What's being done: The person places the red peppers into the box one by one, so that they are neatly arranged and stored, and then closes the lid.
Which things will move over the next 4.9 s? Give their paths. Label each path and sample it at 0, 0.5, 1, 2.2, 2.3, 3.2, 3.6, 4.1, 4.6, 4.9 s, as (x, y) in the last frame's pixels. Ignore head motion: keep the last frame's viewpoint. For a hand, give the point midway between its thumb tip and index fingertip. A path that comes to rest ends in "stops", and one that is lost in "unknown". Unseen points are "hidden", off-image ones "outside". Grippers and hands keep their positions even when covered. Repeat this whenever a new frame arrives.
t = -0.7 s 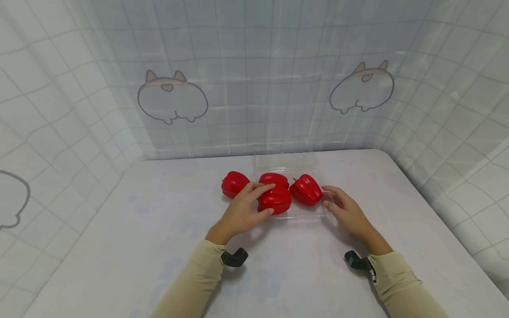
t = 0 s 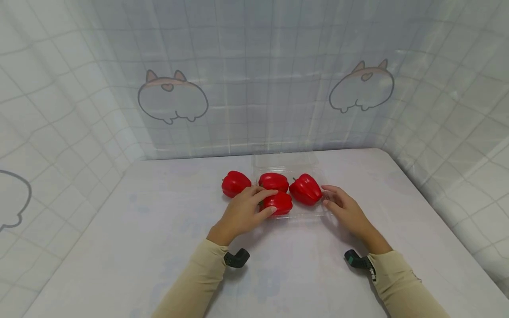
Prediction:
left hand: (269, 203) (272, 206) (270, 205) (273, 189) (277, 187) (306, 191) (304, 186) (303, 181) stops

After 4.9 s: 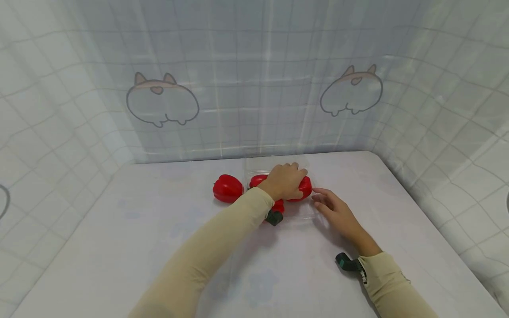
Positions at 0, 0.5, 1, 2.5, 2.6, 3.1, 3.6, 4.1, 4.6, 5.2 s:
red bell pepper: (257, 181) (257, 181) (257, 181) (274, 185) (275, 185) (273, 184) (265, 185) stops
left hand: (297, 184) (298, 186) (298, 185) (277, 184) (277, 184) (276, 185) (267, 200) (263, 206) stops

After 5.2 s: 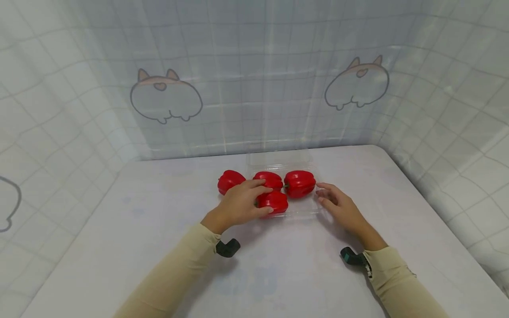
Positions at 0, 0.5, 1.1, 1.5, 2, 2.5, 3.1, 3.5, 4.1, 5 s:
left hand: (264, 202) (264, 199) (263, 199) (261, 195) (253, 195) (229, 183) (228, 174) (225, 174) (220, 181) (217, 180)

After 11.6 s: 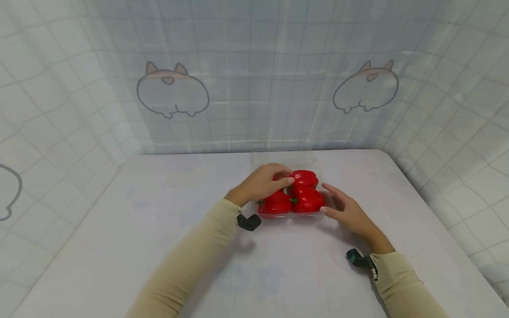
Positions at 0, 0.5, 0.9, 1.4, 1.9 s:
left hand: (286, 178) (248, 157) stops

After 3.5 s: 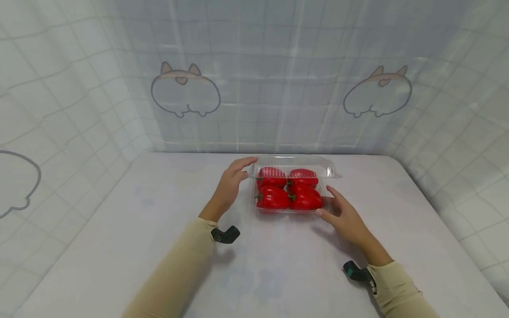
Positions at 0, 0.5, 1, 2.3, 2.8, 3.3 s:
left hand: (244, 165) (245, 184) (243, 193) (243, 202) stops
right hand: (316, 199) (326, 196) (331, 196) (323, 203) stops

